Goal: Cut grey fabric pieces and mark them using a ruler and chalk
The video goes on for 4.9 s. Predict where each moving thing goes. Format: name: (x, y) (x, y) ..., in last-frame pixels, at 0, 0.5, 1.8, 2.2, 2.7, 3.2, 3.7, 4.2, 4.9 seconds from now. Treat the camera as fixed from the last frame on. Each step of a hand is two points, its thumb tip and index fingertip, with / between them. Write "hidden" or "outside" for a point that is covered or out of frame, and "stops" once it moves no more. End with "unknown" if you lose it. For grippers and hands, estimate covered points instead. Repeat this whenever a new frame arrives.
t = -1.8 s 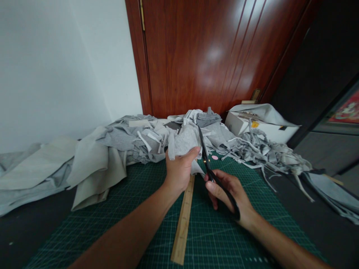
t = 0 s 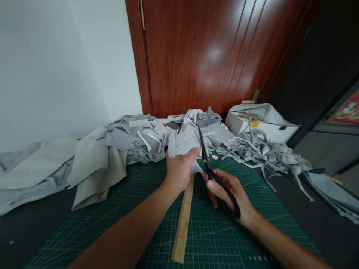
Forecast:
black tailor scissors: (206, 164) (206, 163) (208, 162) (209, 162) (211, 161) (213, 159) (211, 159) (213, 155) (212, 154)
light grey fabric piece: (184, 140) (184, 141) (187, 142) (187, 142) (189, 144) (187, 138) (194, 143) stops
left hand: (203, 147)/(194, 142) (202, 148)/(195, 147) (204, 151)/(198, 146) (204, 152)/(197, 146) (162, 134)/(185, 132) (163, 127)/(181, 130) (198, 133)/(198, 130) (211, 135)/(207, 128) (208, 134)/(205, 128)
right hand: (202, 185)/(207, 185) (201, 183)/(206, 185) (201, 183)/(208, 183) (201, 181)/(207, 183) (203, 181)/(208, 180) (207, 182)/(211, 179) (207, 178)/(211, 177) (208, 172)/(214, 171) (209, 168)/(212, 168)

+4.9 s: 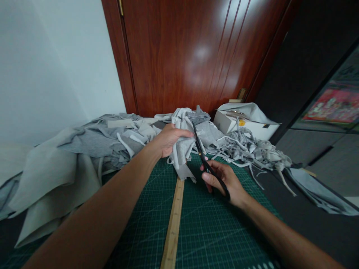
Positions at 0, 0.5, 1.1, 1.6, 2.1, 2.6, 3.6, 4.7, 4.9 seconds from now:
light grey fabric piece: (183, 146) (184, 147) (185, 146) (189, 138) (187, 138) (186, 137) (184, 140) stops
left hand: (197, 136)/(195, 130) (199, 138)/(196, 130) (198, 136)/(196, 129) (197, 129)/(192, 126) (195, 121)/(188, 128) (190, 115)/(187, 128) (192, 115)/(192, 125) stops
right hand: (200, 175)/(203, 173) (202, 176)/(204, 174) (203, 177)/(205, 176) (204, 177)/(206, 176) (202, 183)/(206, 179) (205, 185)/(206, 179) (203, 193)/(204, 182) (203, 190)/(204, 183) (203, 190)/(205, 183)

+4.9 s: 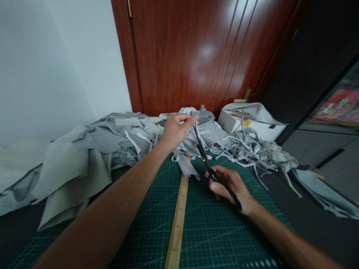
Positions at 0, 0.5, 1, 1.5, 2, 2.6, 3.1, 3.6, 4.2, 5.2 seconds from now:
light grey fabric piece: (190, 139) (190, 139) (189, 140) (188, 139) (188, 140) (189, 141) (192, 141) (189, 148) (186, 152) (184, 154)
left hand: (199, 115)/(198, 124) (199, 115)/(199, 124) (197, 113)/(198, 123) (197, 112)/(198, 123) (197, 112)/(198, 123) (195, 115)/(196, 119) (204, 128)/(199, 127) (199, 135)/(196, 133) (197, 141)/(195, 138) (196, 143)/(193, 139)
right hand: (207, 186)/(208, 180) (205, 189)/(208, 181) (202, 189)/(207, 182) (201, 188)/(207, 182) (200, 187)/(206, 182) (201, 185)/(207, 179) (205, 178)/(209, 176) (206, 186)/(210, 177) (204, 187)/(209, 179) (202, 188)/(209, 180)

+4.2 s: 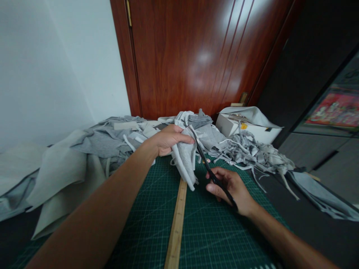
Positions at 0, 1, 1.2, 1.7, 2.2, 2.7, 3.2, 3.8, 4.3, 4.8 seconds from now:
black tailor scissors: (206, 164) (205, 165) (205, 165) (205, 165) (205, 165) (205, 165) (205, 164) (225, 155) (225, 154) (218, 154)
light grey fabric piece: (185, 155) (183, 158) (183, 158) (183, 160) (184, 162) (184, 163) (183, 164) (208, 151) (210, 171) (201, 175)
left hand: (195, 145)/(193, 142) (194, 147)/(191, 143) (196, 150)/(193, 144) (197, 151)/(194, 145) (197, 154)/(197, 148) (197, 156)/(197, 150) (196, 155)/(194, 151) (213, 148)/(201, 149) (214, 176)/(205, 169) (207, 168)/(203, 163)
right hand: (203, 191)/(208, 183) (200, 192)/(207, 184) (201, 193)/(207, 183) (200, 192)/(208, 185) (201, 192)/(207, 183) (201, 192)/(208, 184) (199, 189)/(206, 184) (219, 160)/(217, 168) (214, 170)/(218, 164) (209, 175)/(213, 169)

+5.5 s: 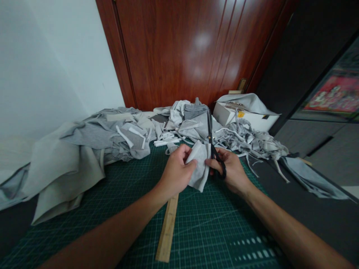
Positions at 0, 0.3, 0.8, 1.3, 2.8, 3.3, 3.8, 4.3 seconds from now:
black tailor scissors: (211, 143) (215, 141) (215, 140) (216, 140) (214, 142) (213, 143) (204, 149) (190, 164)
light grey fabric piece: (198, 164) (198, 166) (195, 169) (195, 170) (189, 164) (191, 163) (176, 152) (156, 141)
left hand: (198, 161)/(196, 157) (196, 165)/(198, 154) (209, 172)/(207, 165) (201, 172)/(204, 167) (206, 163)/(202, 154) (208, 170)/(206, 159) (189, 138)/(183, 136) (166, 124)/(154, 125)
right hand: (203, 162)/(209, 158) (208, 159)/(212, 158) (203, 161)/(208, 153) (205, 163)/(209, 152) (200, 163)/(206, 154) (200, 165)/(206, 154) (199, 169)/(203, 165) (191, 195)/(192, 178)

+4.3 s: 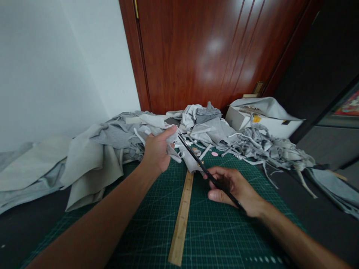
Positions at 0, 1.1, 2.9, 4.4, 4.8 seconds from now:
left hand: (181, 127)/(170, 129) (185, 128)/(177, 125) (180, 131)/(181, 129) (181, 125)/(176, 123) (182, 125)/(177, 125)

